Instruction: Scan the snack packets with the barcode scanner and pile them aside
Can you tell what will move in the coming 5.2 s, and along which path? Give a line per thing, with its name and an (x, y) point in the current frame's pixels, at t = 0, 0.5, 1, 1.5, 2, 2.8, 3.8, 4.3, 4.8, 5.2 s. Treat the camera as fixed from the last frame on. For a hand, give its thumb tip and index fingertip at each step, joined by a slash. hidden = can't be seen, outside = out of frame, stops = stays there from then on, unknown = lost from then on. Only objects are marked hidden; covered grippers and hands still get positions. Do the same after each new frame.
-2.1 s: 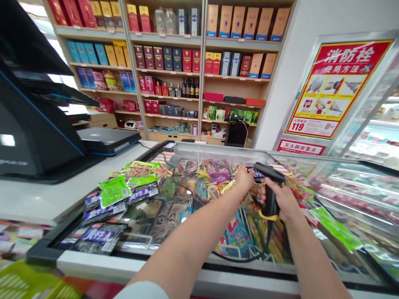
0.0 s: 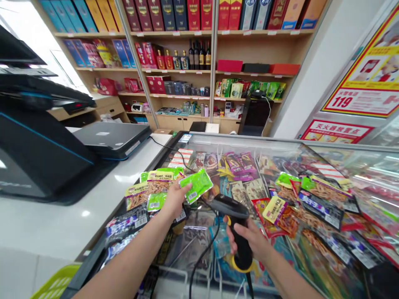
black and yellow barcode scanner: (237, 228) (257, 250) (256, 229) (253, 230) (252, 230) (346, 234) (267, 239) (224, 257) (233, 243) (230, 244)
bright green snack packet: (196, 184) (212, 206) (222, 195) (223, 192) (224, 194) (296, 194) (326, 218) stops
black and purple snack packet: (178, 215) (178, 215) (178, 215) (178, 215) (178, 215) (178, 215) (178, 215) (176, 213) (186, 208) (186, 214)
left hand: (197, 184)/(192, 180) (208, 190)/(203, 185) (214, 181)/(213, 179) (211, 181)/(211, 179) (212, 181)/(211, 180) (287, 185)/(279, 179) (190, 200)/(186, 190) (172, 210)/(169, 206) (180, 197)/(178, 198) (180, 198)/(178, 199)
right hand: (234, 227)/(225, 223) (241, 251)/(247, 247) (243, 229)/(248, 227) (240, 232)/(249, 239) (239, 234)/(248, 239) (333, 220)/(328, 228) (253, 230)/(256, 237) (206, 250)/(216, 252) (216, 239)/(226, 242) (213, 238)/(224, 244)

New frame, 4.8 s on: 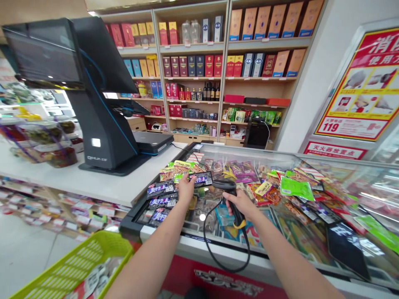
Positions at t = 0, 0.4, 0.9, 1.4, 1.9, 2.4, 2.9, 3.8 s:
black and yellow barcode scanner: (231, 199) (229, 201) (231, 200) (282, 203) (329, 204) (287, 203) (237, 202) (235, 200)
black and purple snack packet: (201, 179) (201, 180) (204, 179) (259, 174) (307, 175) (312, 219) stops
black and purple snack packet: (160, 189) (160, 189) (160, 189) (160, 189) (160, 189) (160, 189) (163, 188) (204, 178)
left hand: (195, 177)/(194, 179) (196, 178)/(194, 179) (197, 176)/(195, 178) (246, 175)/(246, 172) (285, 171)/(281, 168) (238, 172)/(235, 167) (166, 188)/(152, 187) (199, 181)/(195, 176)
right hand: (220, 194)/(227, 200) (218, 195)/(225, 202) (220, 194)/(227, 203) (270, 194)/(276, 203) (316, 193)/(321, 200) (278, 193)/(280, 201) (228, 195)/(233, 205) (224, 193)/(229, 199)

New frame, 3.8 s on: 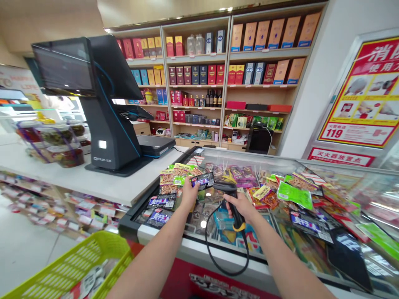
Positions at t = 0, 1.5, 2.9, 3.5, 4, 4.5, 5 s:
black and yellow barcode scanner: (232, 202) (230, 200) (325, 205) (241, 188) (228, 194) (226, 193) (224, 193)
black and purple snack packet: (203, 180) (202, 182) (302, 184) stops
bright green snack packet: (180, 180) (180, 180) (180, 180) (180, 180) (180, 180) (190, 185) (201, 171)
left hand: (198, 184)/(194, 178) (198, 183)/(196, 179) (276, 174)/(269, 166) (183, 177)/(172, 178) (187, 182)/(179, 177) (186, 188)/(183, 183) (197, 168)/(196, 169)
right hand: (221, 195)/(227, 202) (220, 194)/(226, 201) (313, 193)/(316, 199) (231, 181)/(235, 186) (218, 189)/(223, 196) (216, 187)/(220, 192) (214, 187)/(219, 194)

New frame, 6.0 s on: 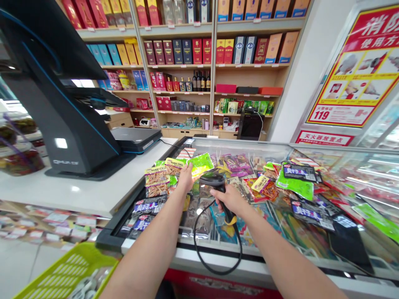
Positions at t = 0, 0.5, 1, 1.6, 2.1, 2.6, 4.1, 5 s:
black and yellow barcode scanner: (219, 193) (226, 189) (299, 189) (298, 193) (231, 186) (216, 187) (221, 191) (315, 215)
bright green snack packet: (201, 165) (208, 166) (279, 157) (281, 178) stops
yellow-topped clear snack packet: (198, 166) (198, 166) (198, 166) (198, 166) (195, 169) (192, 172) hidden (270, 186)
left hand: (193, 162)/(193, 162) (202, 165)/(201, 164) (266, 156)/(263, 157) (259, 167)/(257, 160) (195, 166)/(191, 163) (200, 168)/(190, 167) unknown
right hand: (209, 192)/(216, 199) (215, 187)/(221, 194) (285, 180)/(289, 192) (286, 183)/(291, 194) (220, 178)/(225, 189) (206, 181)/(211, 190) (210, 189)/(216, 197) (299, 202)/(303, 211)

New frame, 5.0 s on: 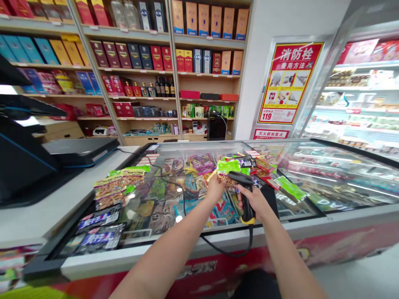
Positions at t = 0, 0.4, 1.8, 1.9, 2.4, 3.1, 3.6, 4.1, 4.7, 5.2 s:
black and yellow barcode scanner: (244, 193) (255, 196) (169, 191) (170, 192) (170, 192) (208, 189) (255, 193) (258, 193) (202, 195) (178, 198)
yellow-topped clear snack packet: (218, 178) (224, 181) (233, 189) stops
yellow-topped clear snack packet: (133, 178) (133, 178) (141, 171) (141, 169) (140, 170) (176, 166) (228, 163) (239, 164) stops
left hand: (226, 181)/(224, 179) (232, 184)/(226, 175) (139, 178)/(134, 178) (141, 176)/(134, 177) (143, 174)/(139, 175) (177, 170)/(173, 170) (230, 167)/(226, 166) (233, 167)/(227, 161) (152, 175)/(145, 171) (118, 190)/(102, 186)
right hand: (234, 185)/(239, 192) (245, 188)/(249, 194) (158, 189)/(167, 194) (159, 189)/(167, 195) (159, 191)/(167, 199) (198, 182)/(203, 190) (247, 183)/(250, 192) (251, 184)/(255, 191) (192, 189)/(197, 198) (167, 194)/(174, 201)

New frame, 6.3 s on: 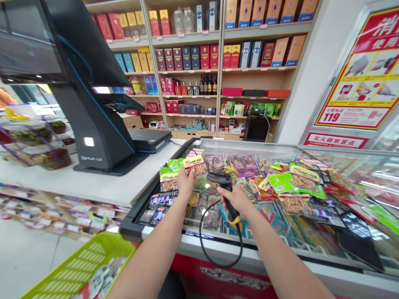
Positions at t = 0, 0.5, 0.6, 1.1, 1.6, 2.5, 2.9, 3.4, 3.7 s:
black and yellow barcode scanner: (226, 192) (224, 193) (226, 194) (255, 194) (318, 207) (324, 205) (300, 203) (247, 202) (234, 200)
yellow-topped clear snack packet: (194, 166) (194, 166) (195, 166) (221, 165) (245, 168) (290, 173) (290, 182) stops
left hand: (194, 170)/(191, 169) (193, 170)/(192, 169) (194, 170)/(192, 169) (219, 170)/(216, 166) unknown
right hand: (215, 188)/(222, 197) (214, 190)/(222, 200) (214, 190)/(222, 199) (243, 185)/(247, 194) (305, 195)/(308, 207) (312, 193)/(315, 202) (290, 193)/(292, 201) (235, 194)/(241, 203) (223, 193)/(229, 203)

